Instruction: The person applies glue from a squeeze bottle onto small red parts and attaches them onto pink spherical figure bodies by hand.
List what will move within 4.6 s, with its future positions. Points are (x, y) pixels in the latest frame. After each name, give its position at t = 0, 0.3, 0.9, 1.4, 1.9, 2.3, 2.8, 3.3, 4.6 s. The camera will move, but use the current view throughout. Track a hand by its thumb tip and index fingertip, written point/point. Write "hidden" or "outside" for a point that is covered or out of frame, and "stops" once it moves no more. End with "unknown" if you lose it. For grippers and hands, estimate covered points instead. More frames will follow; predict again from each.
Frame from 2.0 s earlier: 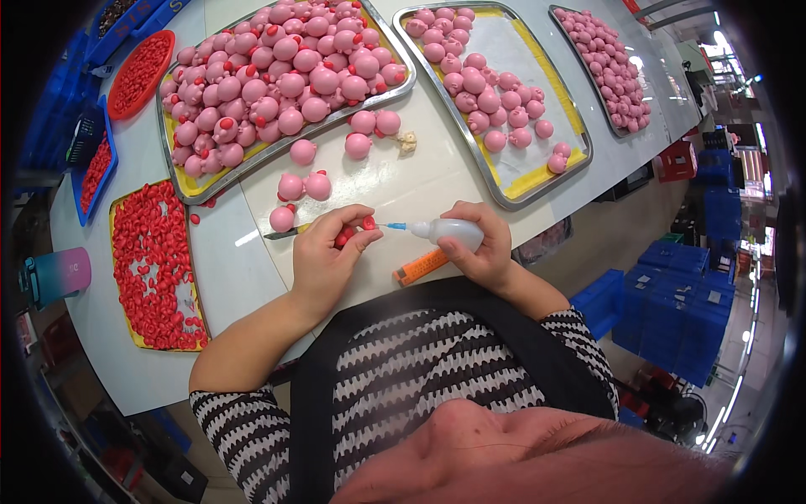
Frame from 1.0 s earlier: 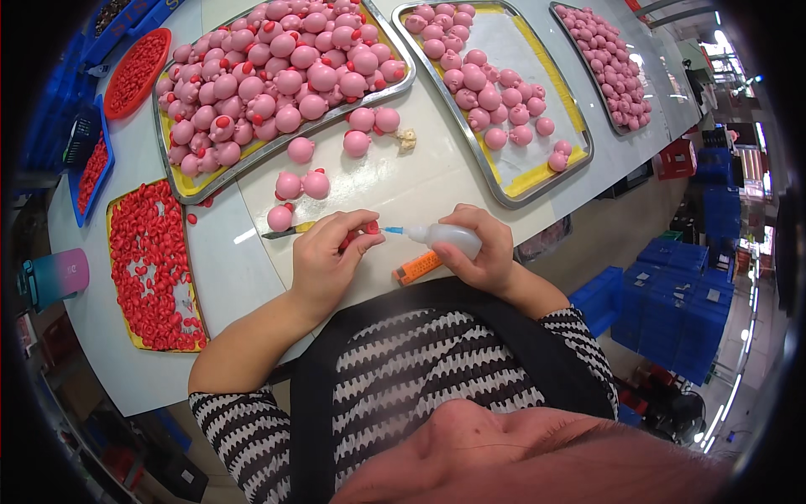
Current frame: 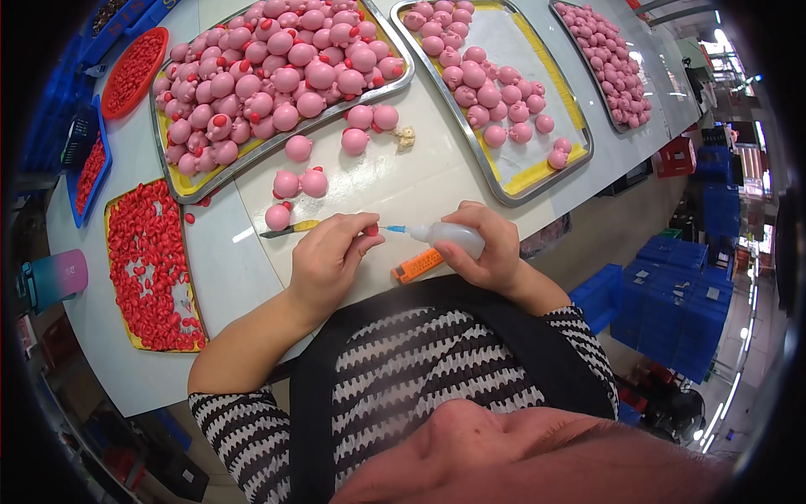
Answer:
glue squeeze bottle with blue nozzle: (452, 238) (459, 235) (442, 191) (442, 191) (442, 191) (442, 191) (442, 191) (442, 191) (440, 207)
pink spherical figure body: (557, 159) (557, 159) (557, 159) (548, 174) (435, 249) (412, 248) (404, 253) (405, 245) (334, 166)
small red part: (371, 229) (373, 227) (440, 228) (455, 247) (410, 260) (384, 259) (387, 258) (403, 244) hidden
handful of small red parts: hidden hidden (416, 241) (430, 260) (383, 270) hidden hidden hidden (358, 266)
left hand: (376, 237)/(371, 219) (380, 235)/(375, 216) (443, 238)/(441, 217) (459, 256)/(455, 235) (414, 268)/(410, 247) (389, 270)/(387, 249) (390, 266)/(381, 236) (402, 257)/(401, 234) (360, 233)/(388, 233)
right hand: (436, 245)/(445, 221) (448, 241)/(454, 218) (555, 178)/(570, 154) (611, 184)/(615, 163) (482, 275)/(457, 237) (424, 268)/(410, 236) (413, 258)/(399, 243) (432, 250)/(415, 221) (432, 228)/(438, 198)

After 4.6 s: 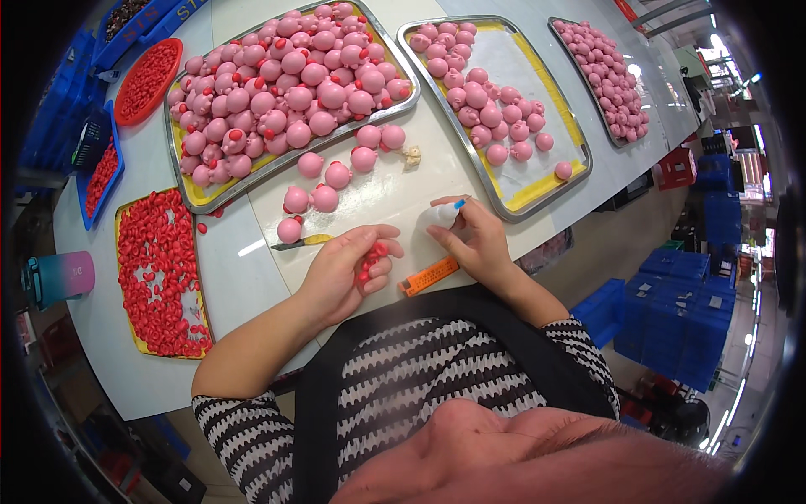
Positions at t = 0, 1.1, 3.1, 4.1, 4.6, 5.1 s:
glue squeeze bottle with blue nozzle: (442, 215) (499, 234) stops
handful of small red parts: (370, 261) (434, 258) (567, 270) hidden hidden hidden
left hand: (373, 231)/(396, 233) (446, 223)/(457, 220) (571, 238)/(568, 234) (169, 181)/(195, 178) (100, 186)/(109, 163) (489, 275)/(504, 282)
right hand: (435, 228)/(440, 203) (522, 225)/(535, 193) (726, 297)/(726, 273) (620, 278)/(626, 263) (619, 269)/(620, 255) (566, 251)/(573, 229)

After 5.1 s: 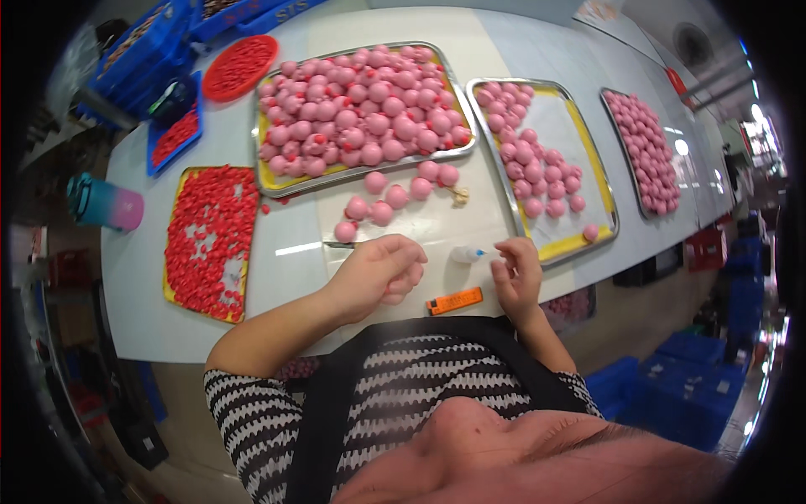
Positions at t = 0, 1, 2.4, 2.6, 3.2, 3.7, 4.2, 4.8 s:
handful of small red parts: hidden (400, 255) (386, 243) (387, 243) (390, 244) stops
left hand: (411, 248)/(422, 257) (420, 254)/(430, 243) (405, 239)/(409, 234) stops
right hand: (493, 263)/(500, 247) (458, 268)/(458, 248) (443, 257)/(453, 244) stops

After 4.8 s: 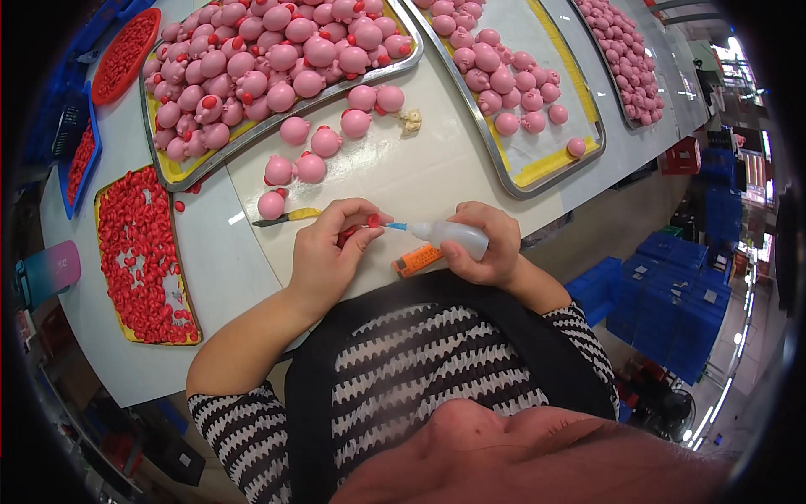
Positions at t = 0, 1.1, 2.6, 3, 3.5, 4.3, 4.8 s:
glue squeeze bottle with blue nozzle: (457, 238) (456, 239) (454, 172) stops
pink spherical figure body: (576, 147) (576, 147) (576, 147) (583, 152) (512, 222) (408, 252) (404, 251)
small red part: (374, 220) (373, 220) (427, 226) (430, 237) (418, 245) (390, 267) (385, 264)
handful of small red parts: (348, 233) (344, 233) (393, 238) (393, 248) (381, 254) hidden hidden
left hand: (374, 229)/(370, 210) (371, 230)/(368, 210) (422, 235)/(421, 213) (424, 243)/(422, 223) (411, 253)/(410, 233) (389, 273)/(388, 251) (381, 264)/(380, 242)
right hand: (441, 246)/(450, 220) (436, 243)/(447, 220) (501, 189)/(518, 151) (605, 155)/(622, 144) (571, 253)/(554, 213) (424, 274)/(412, 254) (418, 263)/(404, 250)

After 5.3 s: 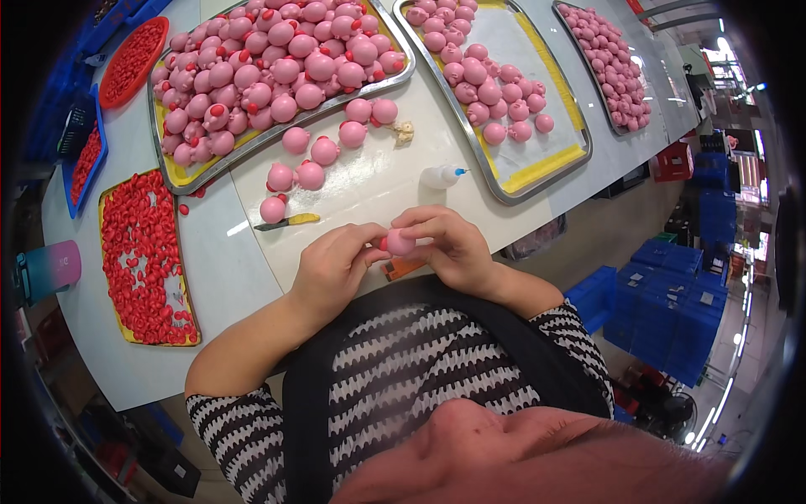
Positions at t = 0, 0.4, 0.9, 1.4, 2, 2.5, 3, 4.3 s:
orange lighter: (403, 267) (403, 267) (406, 261) (485, 198) (489, 178) (479, 175) stops
pink spherical figure body: (399, 242) (385, 225) (344, 163) (376, 155) stops
small red part: (383, 242) (370, 231) (357, 158) (389, 164) hidden hidden hidden hidden
handful of small red parts: hidden (343, 243) (326, 266) (347, 286) (335, 289) (323, 293) (319, 296) (319, 306)
left hand: (384, 250)/(383, 231) (369, 236)/(369, 224) (342, 218)/(355, 184) (366, 242)/(380, 223) (353, 243)/(367, 229) (340, 249)/(355, 236) (337, 253)/(352, 240) (333, 263)/(348, 237)
right hand: (414, 249)/(404, 231) (418, 255)/(413, 219) (429, 287)/(413, 270) (551, 209)/(510, 206) (518, 201)/(516, 198) (507, 194)/(507, 202) (503, 192)/(503, 206) (504, 201)/(505, 218)

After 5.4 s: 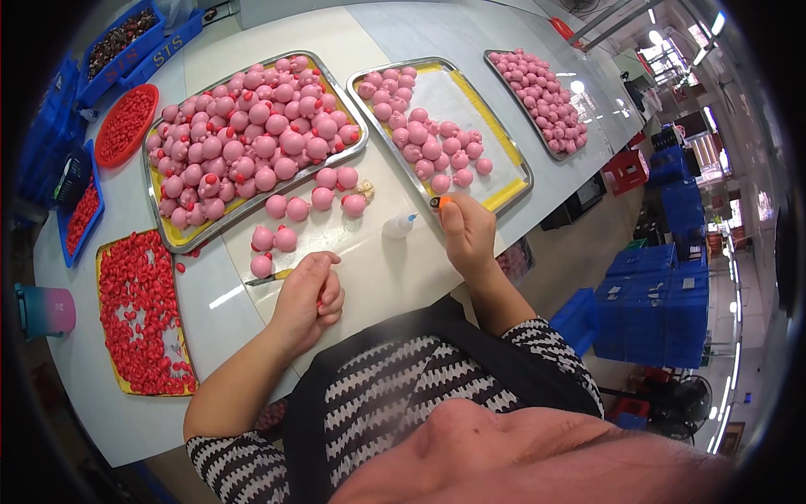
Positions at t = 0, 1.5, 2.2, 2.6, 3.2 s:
glue squeeze bottle with blue nozzle: (398, 227) (400, 215) (391, 238) (396, 248) (387, 257)
orange lighter: (443, 204) (373, 287) stops
handful of small red parts: (319, 302) hidden (299, 252) (293, 244) (293, 247)
left hand: (327, 268)/(337, 264) (335, 257)/(347, 250) (324, 254)/(314, 243) (316, 244)/(307, 234) (316, 247)/(308, 237)
right hand: (441, 207)/(439, 212) (385, 224)/(397, 216) (369, 241)/(375, 218) (363, 240)/(371, 223) (354, 250)/(361, 228)

